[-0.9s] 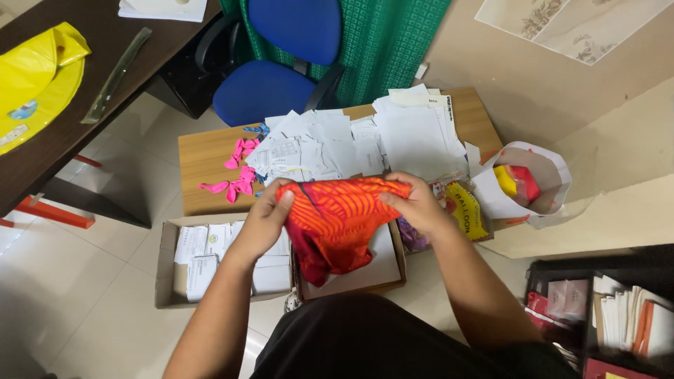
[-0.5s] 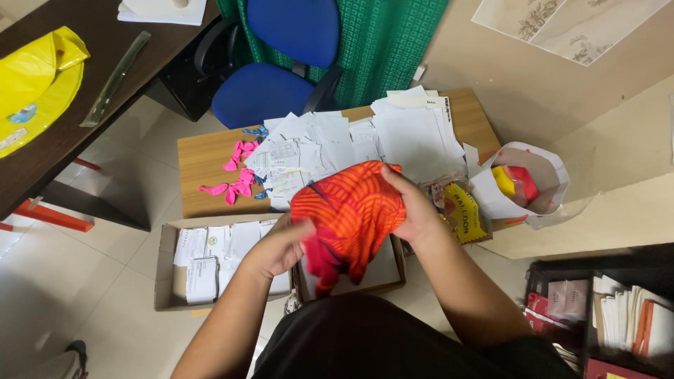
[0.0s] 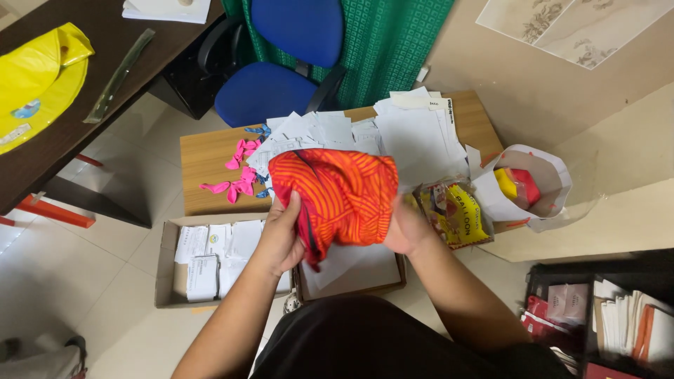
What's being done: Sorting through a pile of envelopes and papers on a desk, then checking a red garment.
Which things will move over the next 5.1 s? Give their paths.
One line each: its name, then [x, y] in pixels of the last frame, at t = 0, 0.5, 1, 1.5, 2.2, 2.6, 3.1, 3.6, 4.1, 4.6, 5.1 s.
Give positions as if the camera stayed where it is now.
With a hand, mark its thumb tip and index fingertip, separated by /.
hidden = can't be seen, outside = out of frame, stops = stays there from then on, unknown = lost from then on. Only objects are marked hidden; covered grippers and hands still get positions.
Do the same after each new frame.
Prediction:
red and orange patterned garment: [335, 198] [338, 208] [340, 196] [334, 209] [336, 215] [333, 198] [334, 213] [331, 204] [333, 190] [337, 202] [343, 220]
left hand: [293, 192]/[305, 177] [310, 202]/[269, 165] [319, 222]/[307, 172] [301, 206]/[285, 188] [296, 192]/[295, 182] [292, 188]/[294, 180] [273, 185]/[287, 185] [299, 217]/[274, 172] [317, 224]/[307, 181] [300, 208]/[290, 192] [300, 202]/[295, 196]
right hand: [396, 194]/[358, 179] [370, 196]/[383, 160] [357, 218]/[358, 168] [366, 197]/[367, 186] [388, 169]/[370, 168] [376, 185]/[367, 174] [391, 173]/[375, 176] [372, 198]/[369, 163] [365, 208]/[366, 164] [375, 195]/[373, 179] [376, 205]/[369, 188]

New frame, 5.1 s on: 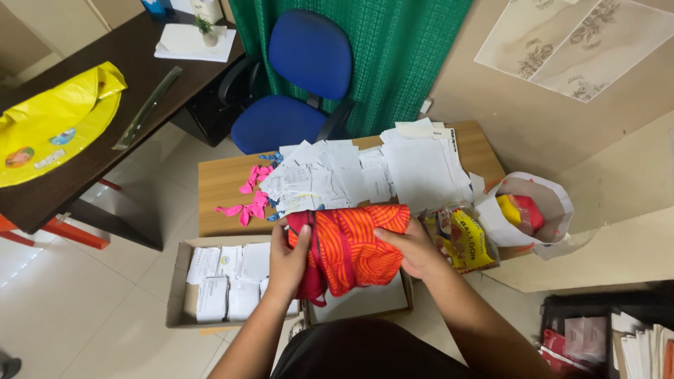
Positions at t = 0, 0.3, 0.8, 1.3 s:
red and orange patterned garment: [347, 245] [351, 236] stops
left hand: [305, 227]/[301, 221] [325, 247]/[301, 218] [309, 232]/[288, 211] [308, 232]/[302, 221]
right hand: [378, 231]/[371, 214] [385, 224]/[379, 210] [390, 210]/[389, 192] [393, 214]/[394, 190]

